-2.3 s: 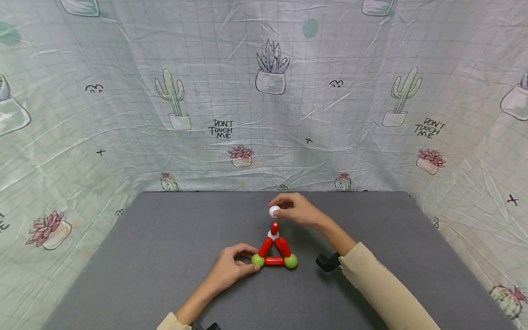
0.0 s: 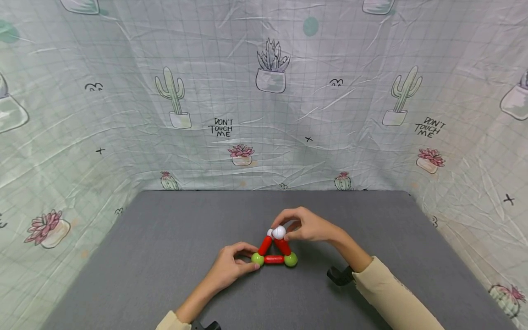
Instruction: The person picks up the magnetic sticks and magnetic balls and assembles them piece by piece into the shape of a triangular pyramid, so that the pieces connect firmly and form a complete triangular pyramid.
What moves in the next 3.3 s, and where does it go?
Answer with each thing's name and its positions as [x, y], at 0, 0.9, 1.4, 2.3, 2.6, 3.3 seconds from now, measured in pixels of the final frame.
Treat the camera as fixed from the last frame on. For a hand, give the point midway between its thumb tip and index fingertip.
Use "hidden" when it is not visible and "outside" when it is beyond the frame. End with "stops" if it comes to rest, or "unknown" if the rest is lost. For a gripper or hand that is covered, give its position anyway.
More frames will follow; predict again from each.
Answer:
right hand: [276, 235] [270, 241] [268, 243] [265, 245] [265, 243] [291, 231]

